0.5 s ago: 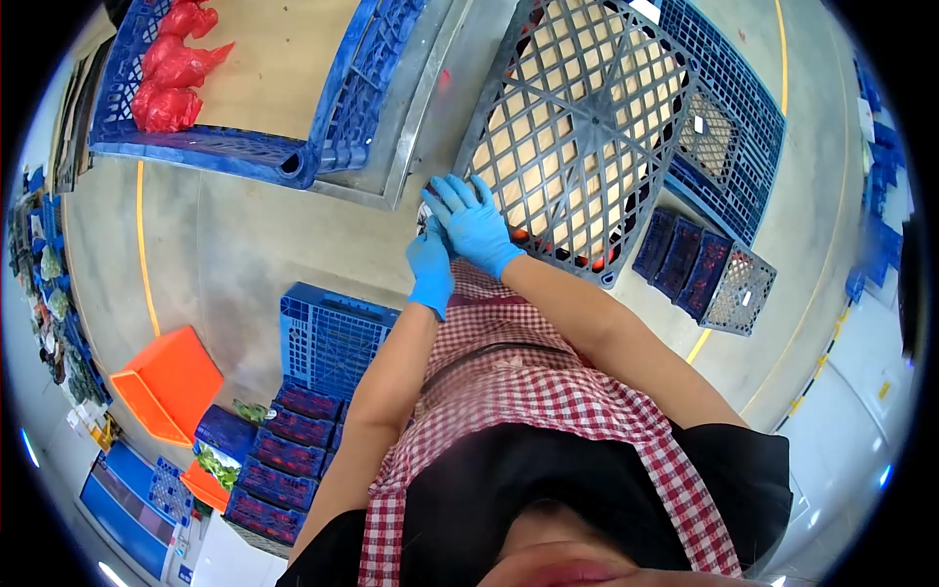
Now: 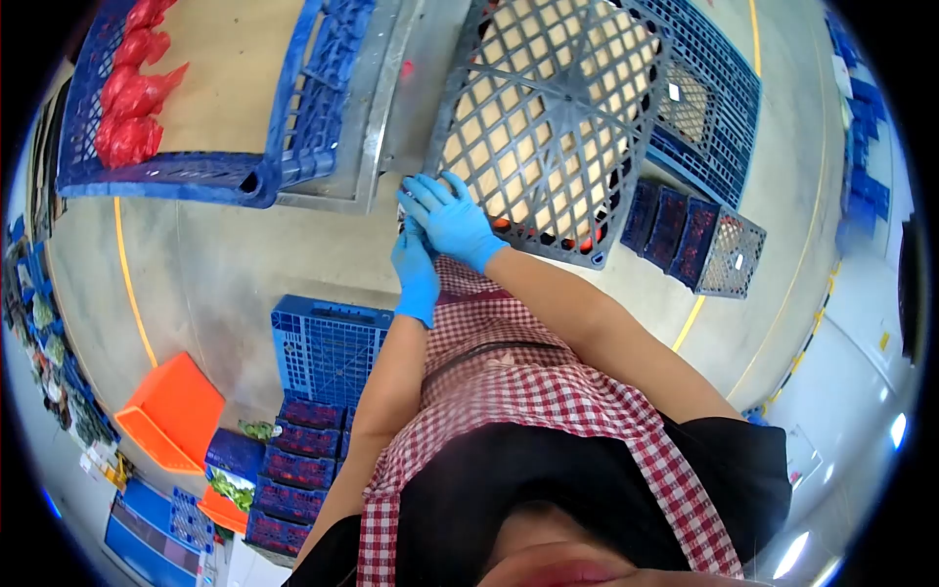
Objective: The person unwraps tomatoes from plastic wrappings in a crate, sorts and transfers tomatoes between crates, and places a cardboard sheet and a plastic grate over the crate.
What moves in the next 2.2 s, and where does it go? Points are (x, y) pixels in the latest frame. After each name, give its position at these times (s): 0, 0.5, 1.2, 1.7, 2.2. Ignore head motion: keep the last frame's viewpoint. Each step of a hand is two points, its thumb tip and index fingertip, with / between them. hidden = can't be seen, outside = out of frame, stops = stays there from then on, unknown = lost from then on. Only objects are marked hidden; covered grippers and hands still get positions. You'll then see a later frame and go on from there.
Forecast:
black tomato crate with grate lid: (549, 117) (549, 117) (565, 100) (573, 99) (590, 97)
left hand: (414, 221)/(424, 214) (415, 217)/(436, 216) (472, 119)/(433, 105) (470, 115)/(434, 112) (498, 189)/(494, 159)
right hand: (421, 220)/(402, 194) (510, 227)/(504, 195) (632, 168)/(627, 170) (630, 167)/(627, 169) (576, 266)/(591, 253)

